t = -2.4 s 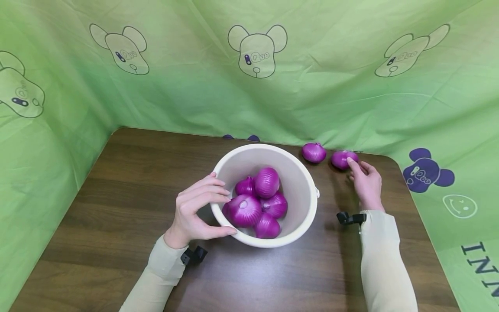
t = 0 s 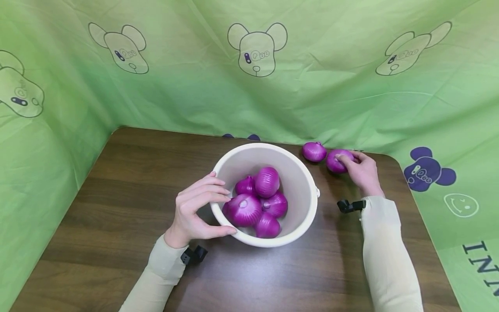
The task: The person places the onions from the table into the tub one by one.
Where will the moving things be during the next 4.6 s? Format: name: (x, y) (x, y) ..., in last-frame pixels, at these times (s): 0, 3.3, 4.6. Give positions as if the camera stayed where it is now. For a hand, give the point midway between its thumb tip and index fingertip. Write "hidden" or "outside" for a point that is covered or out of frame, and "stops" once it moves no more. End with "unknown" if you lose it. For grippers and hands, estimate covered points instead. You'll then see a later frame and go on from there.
purple onion: (339, 161) (325, 157) (301, 182)
right hand: (355, 152) (341, 151) (314, 180)

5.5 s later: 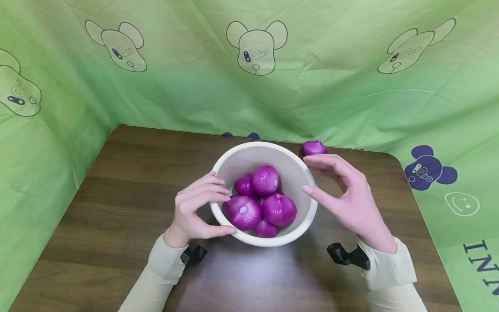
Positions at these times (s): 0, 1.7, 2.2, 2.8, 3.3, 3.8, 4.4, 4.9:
right hand: (319, 175) (343, 157) (344, 157) (342, 161) (340, 160) (341, 156) (344, 149) (345, 144)

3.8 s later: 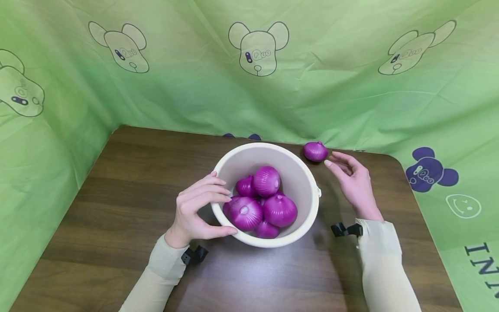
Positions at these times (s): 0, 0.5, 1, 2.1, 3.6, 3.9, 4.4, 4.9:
right hand: (342, 157) (345, 150) (346, 145) (336, 146) (332, 147) stops

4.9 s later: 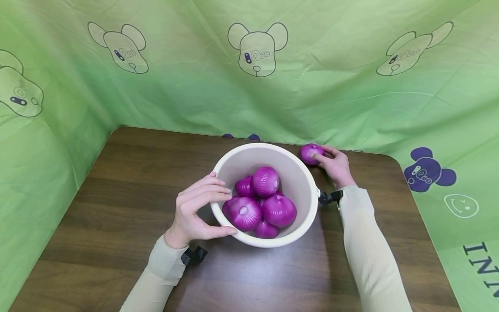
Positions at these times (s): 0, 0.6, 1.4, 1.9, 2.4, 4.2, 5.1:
purple onion: (313, 154) (313, 150) (312, 142) (313, 138) (315, 137) (315, 139) (308, 142)
right hand: (330, 150) (331, 147) (330, 138) (330, 135) (332, 134) (335, 136) (329, 140)

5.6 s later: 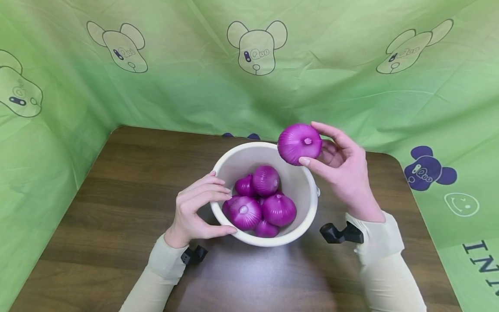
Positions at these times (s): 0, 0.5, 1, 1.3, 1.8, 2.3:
purple onion: (299, 144) (285, 153) (277, 160) (272, 162) (242, 182) (242, 182)
right hand: (320, 143) (306, 151) (297, 158) (292, 160) (292, 156) (303, 153)

